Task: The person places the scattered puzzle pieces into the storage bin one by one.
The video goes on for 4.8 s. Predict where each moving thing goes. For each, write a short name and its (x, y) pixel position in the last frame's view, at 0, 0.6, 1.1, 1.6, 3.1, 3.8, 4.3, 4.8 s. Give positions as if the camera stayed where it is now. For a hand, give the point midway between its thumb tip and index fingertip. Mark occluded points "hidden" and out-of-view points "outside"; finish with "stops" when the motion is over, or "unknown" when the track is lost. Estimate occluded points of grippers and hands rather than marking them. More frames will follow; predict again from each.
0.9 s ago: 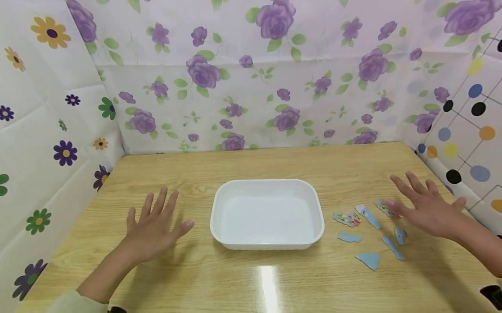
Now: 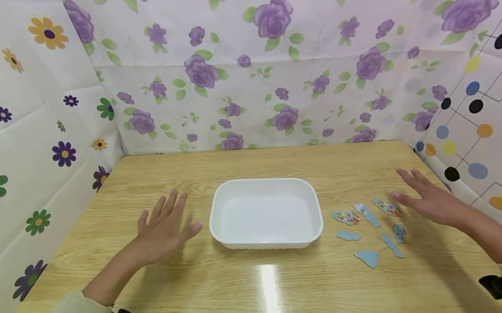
multicolored patterned puzzle piece: (387, 207) (387, 207) (387, 207) (387, 207) (387, 207) (388, 207) (389, 207) (391, 195)
left hand: (192, 204) (199, 209) (206, 217) (214, 219) stops
right hand: (389, 180) (398, 176) (393, 181) (387, 190) (379, 204) (378, 206) (378, 205) (382, 192)

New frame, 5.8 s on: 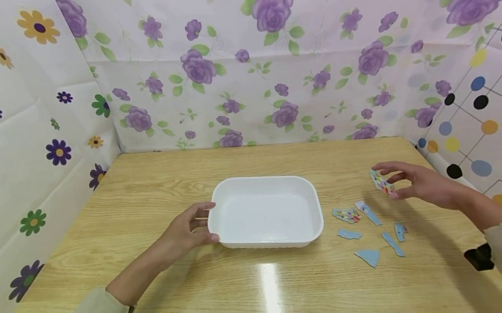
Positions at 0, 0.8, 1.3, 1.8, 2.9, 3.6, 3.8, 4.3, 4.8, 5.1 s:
multicolored patterned puzzle piece: (381, 183) (368, 177) (365, 170) (355, 168) (319, 169) (296, 175) (289, 176) (270, 176) (264, 184) (258, 184)
right hand: (375, 180) (361, 174) (357, 168) (348, 166) (311, 167) (290, 173) (283, 173) (265, 175) (259, 183) (253, 184)

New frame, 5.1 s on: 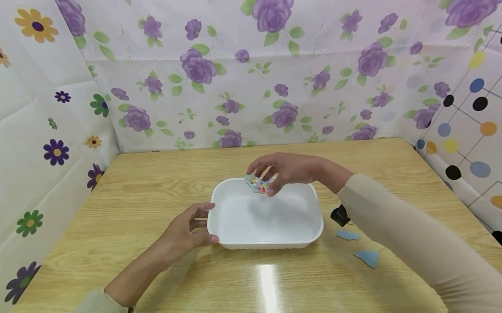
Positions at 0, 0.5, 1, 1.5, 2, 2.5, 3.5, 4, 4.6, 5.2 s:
multicolored patterned puzzle piece: (258, 184) (243, 190) (236, 200) (232, 215) stops
right hand: (253, 184) (241, 189) (233, 198) (227, 204) (235, 197) (246, 190) (265, 180) (281, 174) (303, 172) (330, 175)

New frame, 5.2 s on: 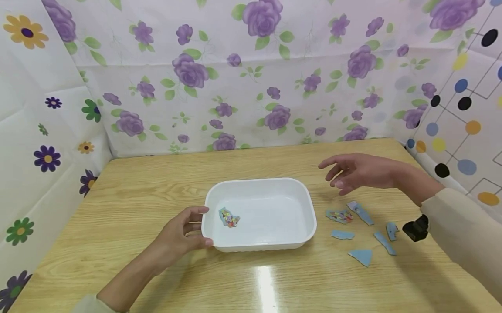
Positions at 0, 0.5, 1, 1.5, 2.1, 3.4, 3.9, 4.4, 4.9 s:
right hand: (322, 175) (342, 181) (353, 187) (367, 193) (377, 198) (382, 224) (384, 229) (380, 229) (378, 227)

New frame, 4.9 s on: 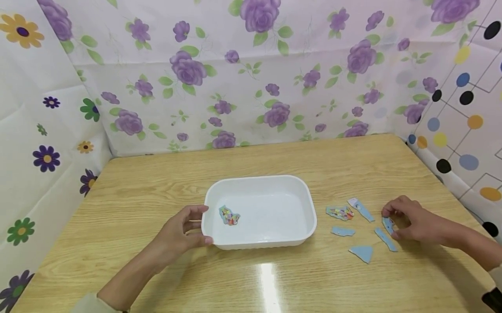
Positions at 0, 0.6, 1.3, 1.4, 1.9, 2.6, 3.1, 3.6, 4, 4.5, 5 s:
small light blue puzzle piece with dark markings: (387, 225) (391, 223) (390, 224) (390, 224) (390, 220) (383, 202) (378, 197) (367, 180) (357, 173) (338, 167) (322, 166)
right hand: (378, 224) (381, 223) (379, 224) (380, 224) (380, 218) (374, 199) (368, 195) (358, 181) (348, 173) (330, 169) (316, 166)

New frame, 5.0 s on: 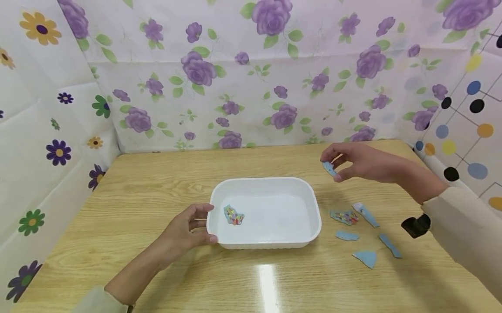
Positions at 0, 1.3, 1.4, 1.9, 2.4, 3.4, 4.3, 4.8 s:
small light blue puzzle piece with dark markings: (329, 169) (288, 167) (285, 169) (270, 181) (255, 186) (244, 209) stops
right hand: (323, 169) (282, 169) (280, 171) (266, 183) (252, 189) (240, 194) (271, 177) (291, 173)

